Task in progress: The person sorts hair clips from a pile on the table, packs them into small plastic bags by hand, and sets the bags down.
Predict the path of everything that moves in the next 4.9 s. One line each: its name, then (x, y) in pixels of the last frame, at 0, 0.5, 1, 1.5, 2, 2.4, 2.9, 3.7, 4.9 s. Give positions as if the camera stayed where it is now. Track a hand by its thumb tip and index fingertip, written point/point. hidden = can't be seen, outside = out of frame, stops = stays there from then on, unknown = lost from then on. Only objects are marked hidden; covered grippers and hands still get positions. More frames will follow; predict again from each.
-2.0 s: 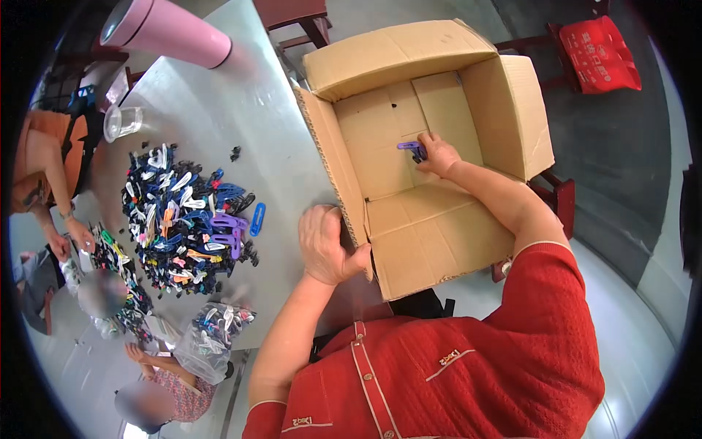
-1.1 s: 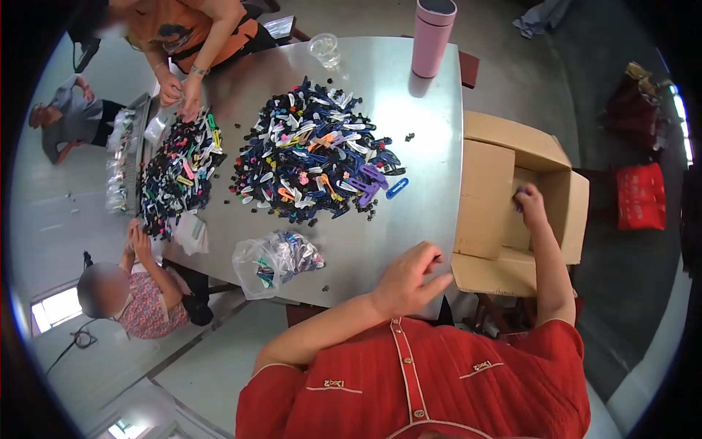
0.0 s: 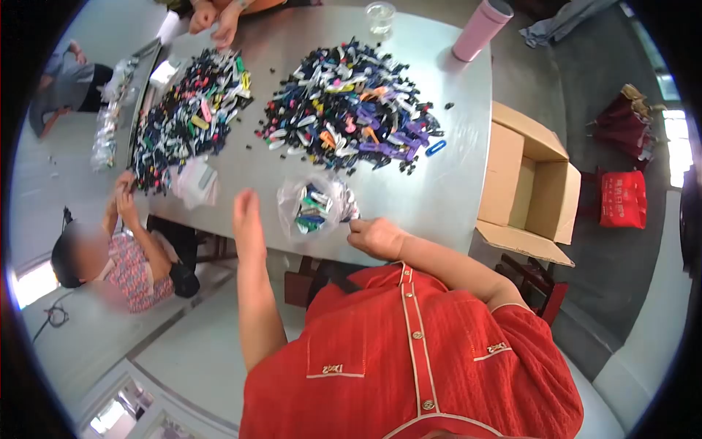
left hand: (251, 194)/(252, 190) (251, 194)/(252, 188) (260, 154)/(257, 149) (312, 104)/(291, 93) (329, 109)/(314, 92) (280, 132)/(269, 119) (261, 152)/(248, 143) (264, 162)/(253, 152) (279, 202)/(271, 183)
right hand: (359, 246)/(360, 241) (425, 141)/(442, 127) (379, 110)/(388, 107) (372, 145)/(386, 127) (356, 124)/(366, 112) (504, 241)/(507, 241) (486, 192)/(497, 188) (477, 202)/(480, 199) (363, 156)/(359, 129)

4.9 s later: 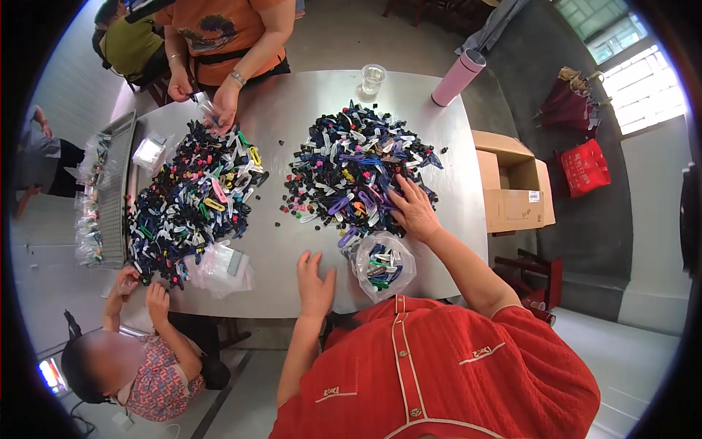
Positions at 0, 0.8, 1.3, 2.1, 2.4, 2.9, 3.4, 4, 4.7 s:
blue hair clip: hidden hidden hidden (382, 172) (385, 164) (409, 197) (422, 271) stops
purple hair clip: hidden hidden hidden (422, 218) (421, 211) (424, 244) hidden hidden hidden
purple hair clip: hidden hidden hidden hidden hidden hidden hidden (382, 181) (347, 171)
left hand: (331, 271)/(319, 255) (348, 219)/(346, 213) (336, 272)/(332, 265) (373, 174)/(375, 166) (376, 169)/(371, 163) (397, 208)/(392, 203) (389, 266)/(380, 252) (376, 259)/(364, 258) (344, 179)/(337, 181)
right hand: (396, 212)/(389, 189) (439, 223)/(441, 210) (396, 203)/(398, 198) (425, 225)/(424, 226) (425, 221)/(424, 221) (429, 250)/(430, 246) (442, 250)/(441, 248) (402, 202)/(407, 198) (411, 183)/(408, 180)

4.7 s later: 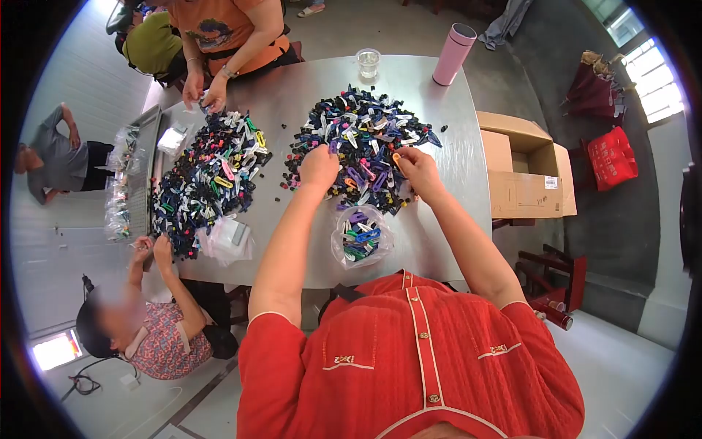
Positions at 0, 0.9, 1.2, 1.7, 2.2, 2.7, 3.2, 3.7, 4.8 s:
orange hair clip: (397, 159) (400, 210) (365, 230) (365, 230) (365, 230) (365, 230) (365, 230) (365, 230) hidden
purple hair clip: (333, 147) (349, 223) hidden hidden hidden hidden hidden hidden hidden
purple hair clip: hidden (383, 178) (383, 178) (383, 178) (383, 178) (385, 157) (368, 208) hidden hidden
purple hair clip: hidden (357, 174) (357, 174) (357, 174) (357, 174) (358, 174) (345, 168) (356, 218) hidden
left hand: (333, 155)/(328, 158) (350, 238)/(341, 228) (338, 241)/(331, 232) (369, 255)/(366, 249) (325, 232)/(322, 224) (352, 176)/(357, 170) (337, 172)/(335, 168) (351, 243)/(355, 229) (362, 182)/(370, 173)
right hand: (397, 158)/(396, 155) (406, 221)/(409, 208) (389, 237)/(387, 230) (434, 195)/(436, 185) (398, 194)/(394, 184) (389, 166)/(390, 161) (379, 226)/(375, 218) (550, 393)/(536, 434) (562, 375)/(543, 423)

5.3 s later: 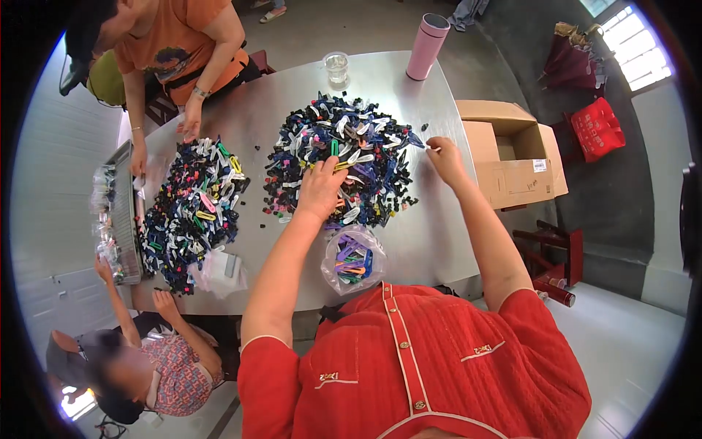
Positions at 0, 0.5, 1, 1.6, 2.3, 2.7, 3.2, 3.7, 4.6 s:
purple hair clip: hidden hidden hidden hidden hidden hidden (292, 218) (298, 208) (313, 186)
left hand: (337, 182)/(344, 173) (324, 219)/(318, 193) (328, 176)/(323, 162) (329, 163)/(326, 156) (327, 158)/(325, 157) (299, 179)/(299, 173) (348, 264)/(347, 255) (320, 194)/(315, 193) (318, 209)/(312, 204)
right hand: (429, 149)/(429, 141) (378, 156)/(380, 149) (350, 163)/(343, 162) (375, 170)/(368, 160) (412, 176)/(404, 163) (365, 228)/(353, 222) (399, 199)/(396, 194) (373, 167)/(376, 156) (399, 170)/(398, 168)

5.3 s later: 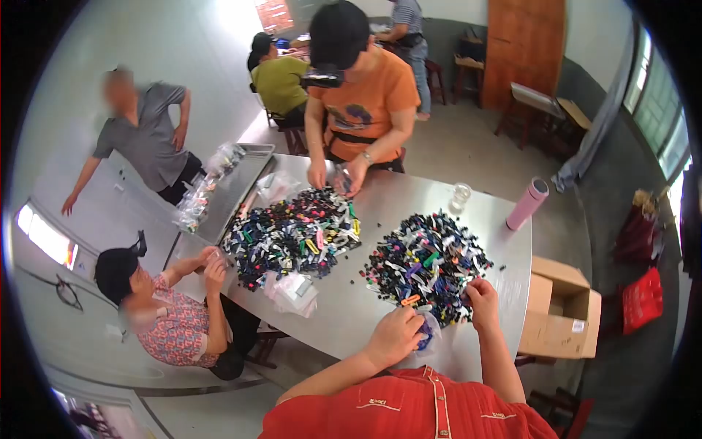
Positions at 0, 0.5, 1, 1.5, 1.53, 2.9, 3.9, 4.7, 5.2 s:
left hand: (422, 333)/(421, 324) (405, 323)/(404, 317) (408, 329)/(409, 321) (406, 332)/(409, 325) (406, 333)/(408, 325) (387, 318)/(384, 312) (388, 277)/(383, 257) (368, 206)/(362, 188) (356, 161)/(344, 144)
right hand: (468, 288)/(466, 286) (410, 320)/(409, 318) (436, 330)/(439, 312) (452, 329)/(454, 326) (449, 330)/(452, 326) (457, 294)/(457, 287) (457, 289)/(455, 281) (477, 296)/(480, 282) (484, 307)/(490, 295)

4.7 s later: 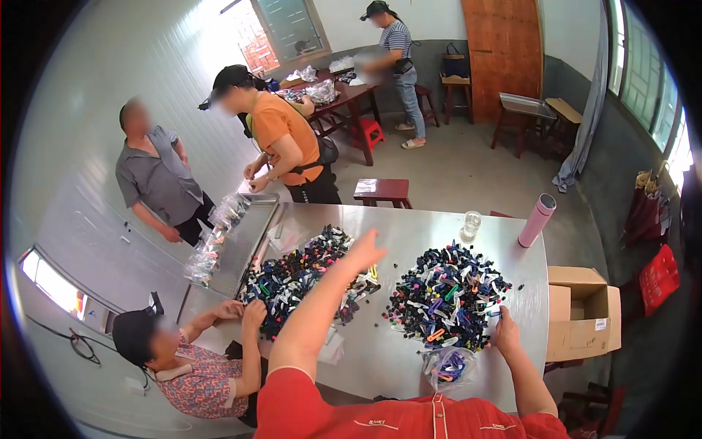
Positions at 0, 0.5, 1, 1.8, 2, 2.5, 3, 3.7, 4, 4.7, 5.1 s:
empty clear plastic bag: hidden hidden hidden hidden (322, 75) (322, 75) (322, 75) (344, 152) (403, 168) (512, 290) (525, 317)
left hand: (385, 252)/(375, 234) (367, 209)/(352, 193) (363, 193)/(346, 176) (361, 196)/(344, 180) (353, 191)/(335, 182) (353, 170)/(341, 171) (327, 166)/(296, 158) (326, 152)/(321, 152) (372, 175)/(374, 178) (485, 311)/(480, 306) (500, 340)/(494, 337)
right hand: (500, 321)/(501, 307) (507, 328)/(512, 315) (508, 328)/(509, 318) (509, 325)/(510, 319) (508, 326)/(510, 318) (509, 326)/(510, 318) (510, 324)/(510, 315) (509, 325)/(510, 317) (509, 324)/(511, 319) (501, 312)/(509, 289) (514, 330)/(518, 308)

